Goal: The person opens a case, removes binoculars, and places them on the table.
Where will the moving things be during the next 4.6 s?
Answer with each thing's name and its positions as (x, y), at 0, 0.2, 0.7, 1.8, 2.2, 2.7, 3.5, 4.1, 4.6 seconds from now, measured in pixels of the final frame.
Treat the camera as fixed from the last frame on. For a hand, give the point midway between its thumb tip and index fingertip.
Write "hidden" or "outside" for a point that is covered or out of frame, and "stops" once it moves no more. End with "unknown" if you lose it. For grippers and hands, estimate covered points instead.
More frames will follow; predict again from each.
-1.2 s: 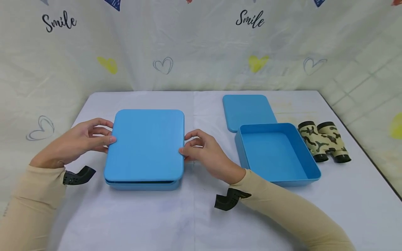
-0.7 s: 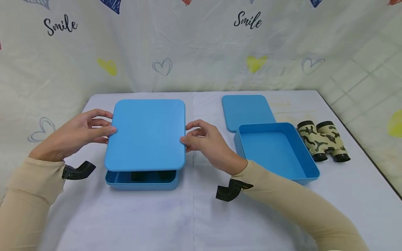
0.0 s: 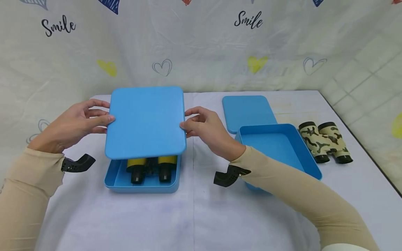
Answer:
blue square lid: (146, 121) (146, 117) (144, 109) (146, 95) (151, 95) (155, 98) (159, 104) (160, 108) (160, 107)
left hand: (117, 112) (117, 109) (116, 101) (121, 87) (128, 86) (134, 88) (139, 96) (141, 101) (141, 99)
right hand: (188, 119) (187, 115) (184, 107) (183, 95) (185, 95) (188, 98) (189, 106) (190, 111) (189, 110)

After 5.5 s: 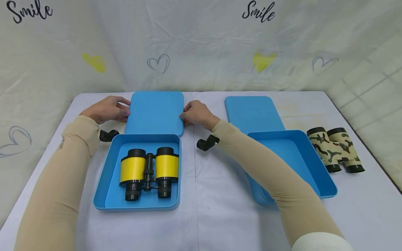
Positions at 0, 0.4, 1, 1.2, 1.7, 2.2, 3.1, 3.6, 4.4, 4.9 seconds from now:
left hand: (135, 108) (136, 110) (134, 110) (130, 112) (130, 121) (125, 133) (119, 140) (116, 144) stops
right hand: (188, 115) (188, 116) (188, 117) (186, 117) (180, 127) (174, 141) (160, 158) (156, 164) (153, 175) (152, 180)

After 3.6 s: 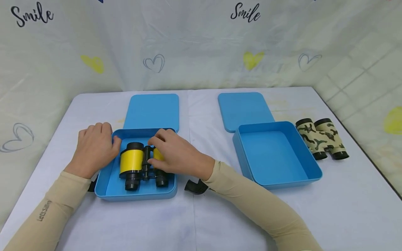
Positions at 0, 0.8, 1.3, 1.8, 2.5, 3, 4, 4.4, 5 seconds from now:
yellow and black binoculars: (147, 163) (147, 163) (147, 163) (147, 163) (147, 165) (146, 164) (146, 162) (146, 160) (146, 151)
right hand: (154, 155) (151, 165) (150, 170) (148, 168) (147, 170) (147, 168) (148, 167) (149, 166) (149, 158)

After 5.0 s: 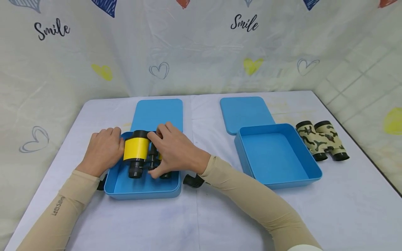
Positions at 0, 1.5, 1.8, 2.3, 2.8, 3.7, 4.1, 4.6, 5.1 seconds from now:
yellow and black binoculars: (152, 151) (172, 146) (181, 145) (194, 144) (205, 144) (210, 153) stops
right hand: (154, 158) (174, 152) (183, 150) (197, 148) (208, 150) (213, 158) stops

